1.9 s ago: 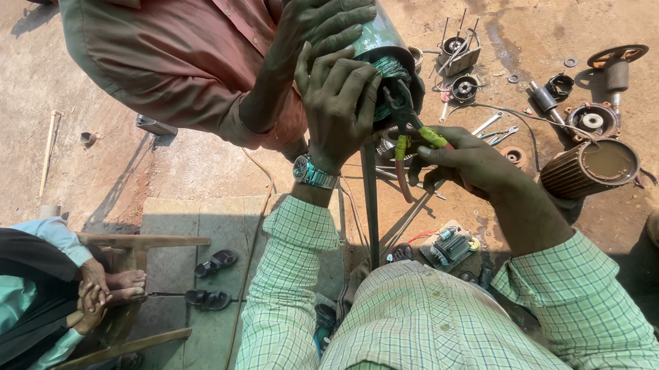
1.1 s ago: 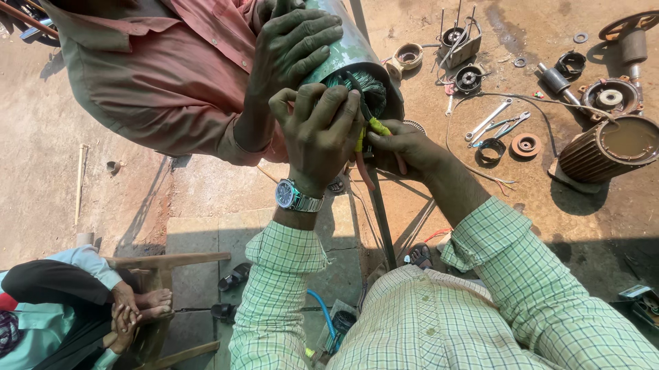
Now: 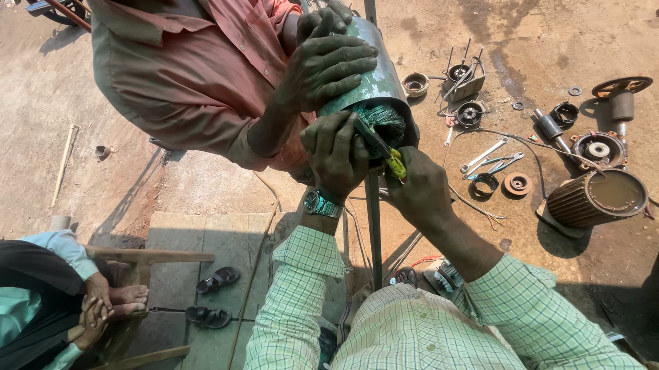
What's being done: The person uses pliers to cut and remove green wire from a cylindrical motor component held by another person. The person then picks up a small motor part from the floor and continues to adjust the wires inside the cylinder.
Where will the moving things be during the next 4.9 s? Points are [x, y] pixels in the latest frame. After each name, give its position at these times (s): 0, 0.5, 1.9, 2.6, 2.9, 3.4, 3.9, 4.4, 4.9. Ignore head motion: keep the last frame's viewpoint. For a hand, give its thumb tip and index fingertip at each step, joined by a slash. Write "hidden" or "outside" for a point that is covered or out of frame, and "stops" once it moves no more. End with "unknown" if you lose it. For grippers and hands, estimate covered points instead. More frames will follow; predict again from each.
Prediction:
pliers with red and yellow handles: [389, 155] [598, 147] [385, 233] [377, 190] [383, 179] [380, 177] [376, 190] [383, 179] [369, 185]
left hand: [360, 135]/[354, 115] [377, 124]/[370, 105] [322, 198]/[327, 208] [339, 206]/[336, 197] [403, 202]/[393, 177] [399, 185]/[384, 163] [377, 199]/[373, 179] [369, 196]/[367, 177] [328, 163]/[315, 151]
right hand: [384, 167]/[397, 162] [577, 163]/[582, 160] [391, 245]/[381, 246] [365, 208]/[378, 212] [379, 181]/[386, 178] [363, 178]/[367, 174] [373, 197]/[372, 203] [379, 188]/[376, 184] [363, 183]/[350, 193]

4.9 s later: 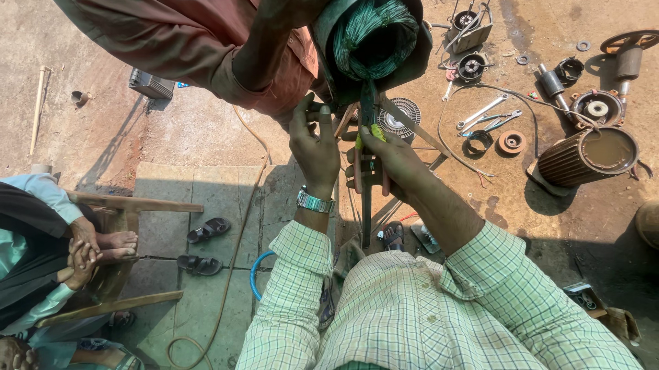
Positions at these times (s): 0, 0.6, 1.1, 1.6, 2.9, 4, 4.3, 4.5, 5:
pliers with red and yellow handles: [371, 132] [388, 112] [415, 168] [389, 136] [382, 129] [388, 138] [396, 142] [381, 133] [378, 130]
left hand: [326, 108]/[311, 95] [335, 101]/[339, 96] [333, 111]/[337, 107] [339, 113]/[341, 107] [346, 119]/[347, 114] [338, 100]/[341, 99] [342, 103]/[342, 100] [341, 103]/[343, 101] [340, 111]/[341, 107]
right hand: [365, 130]/[350, 142] [373, 100]/[376, 91] [401, 163]/[392, 166] [406, 148]/[385, 143] [370, 131]/[377, 127] [385, 151]/[381, 156] [401, 154]/[389, 157] [402, 137]/[368, 141] [396, 135]/[353, 140]

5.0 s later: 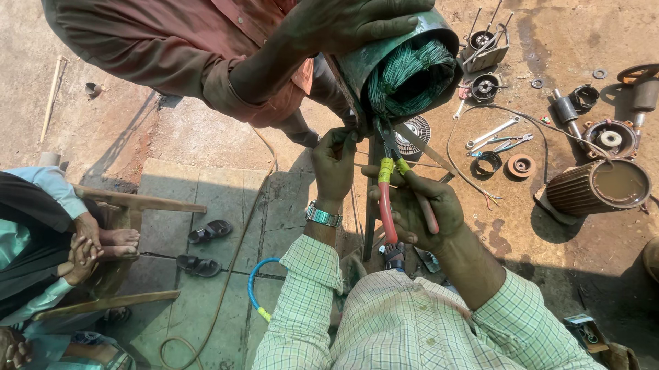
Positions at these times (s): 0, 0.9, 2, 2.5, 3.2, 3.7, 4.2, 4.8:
pliers with red and yellow handles: [393, 164] [397, 164] [392, 168] [385, 166] [404, 182] [381, 172] [395, 165] [396, 156]
right hand: [411, 171]/[367, 171] [381, 168]/[386, 164] [409, 170]/[384, 180] [367, 176]/[372, 171] [398, 197]/[385, 189] [397, 174]/[356, 179] [407, 163]/[393, 171] [386, 161]/[399, 158]

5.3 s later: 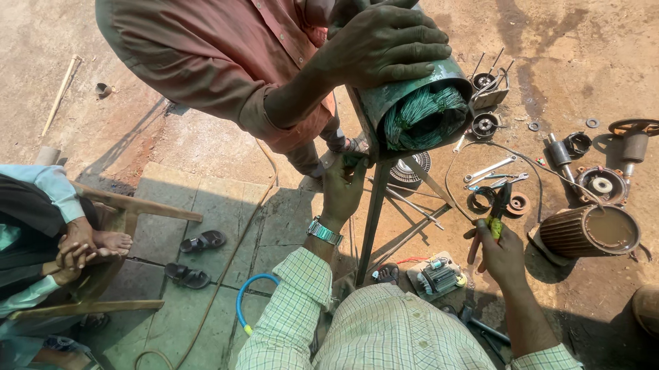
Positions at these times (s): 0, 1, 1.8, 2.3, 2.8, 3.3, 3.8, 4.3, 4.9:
pliers with red and yellow handles: [494, 222] [422, 181] [404, 199] [396, 198] [398, 197] [400, 194] [395, 184] [411, 233] [422, 189]
left hand: [366, 162]/[366, 159] [370, 160]/[371, 155] [409, 195]/[410, 204] [388, 180]/[401, 193] [400, 175]/[393, 187] [405, 168]/[387, 180] [385, 183]/[379, 187] [377, 177]/[375, 174] [386, 145]/[385, 130]
right hand: [478, 223]/[471, 231] [418, 188]/[423, 213] [395, 228]/[393, 220] [406, 213]/[387, 211] [408, 200]/[386, 207] [416, 199]/[395, 201] [383, 193]/[390, 174] [407, 242]/[407, 233] [423, 201]/[413, 191]

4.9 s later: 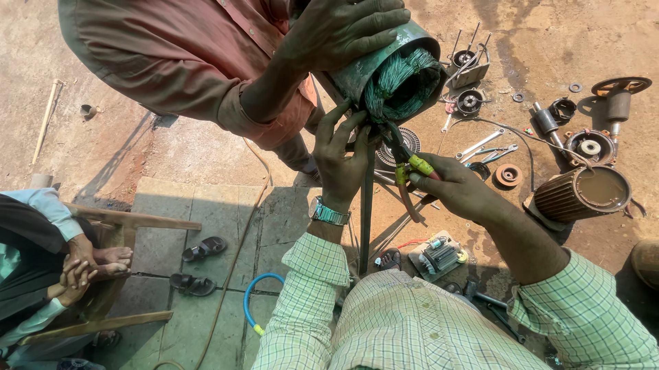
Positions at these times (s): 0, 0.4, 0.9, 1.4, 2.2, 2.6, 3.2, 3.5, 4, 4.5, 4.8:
pliers with red and yellow handles: [408, 165] [409, 165] [382, 156] [379, 159] [398, 186] [409, 195] [414, 194] [418, 162] [430, 133] [426, 133] [420, 141]
left hand: [366, 126]/[363, 110] [376, 132]/[357, 116] [406, 163]/[386, 137] [401, 170]/[387, 140] [388, 185]/[397, 176] [400, 190]/[410, 182] [396, 189]/[407, 180] [403, 168]/[405, 155] [410, 144]/[410, 136] [411, 138]/[409, 140] [410, 140]/[413, 157]
right hand: [410, 178]/[399, 169] [396, 180]/[404, 186] [366, 155]/[367, 130] [360, 149]/[367, 130] [397, 199]/[394, 209] [424, 214]/[400, 208] [414, 211]/[411, 208] [425, 175]/[407, 159] [447, 144]/[424, 127] [433, 144]/[425, 144] [415, 152]/[423, 151]

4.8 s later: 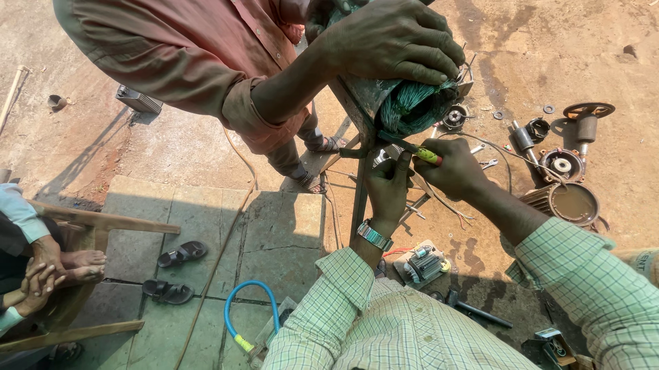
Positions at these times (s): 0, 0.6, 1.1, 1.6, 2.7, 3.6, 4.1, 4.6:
pliers with red and yellow handles: [420, 153] [389, 167] [379, 169] [371, 186] [399, 216] [408, 173] [410, 150] [413, 159]
left hand: [412, 152]/[412, 168] [401, 181]/[397, 169] [393, 180]/[383, 175] [390, 193]/[383, 183] [352, 187]/[334, 163] [385, 138]/[377, 129] [382, 132]/[375, 124] [377, 121]/[369, 114]
right hand: [415, 163]/[422, 163] [383, 173]/[383, 170] [375, 188]/[373, 170] [364, 186]/[357, 170] [401, 233]/[391, 223] [406, 185]/[399, 185] [405, 158]/[398, 163] [405, 171]/[399, 176]

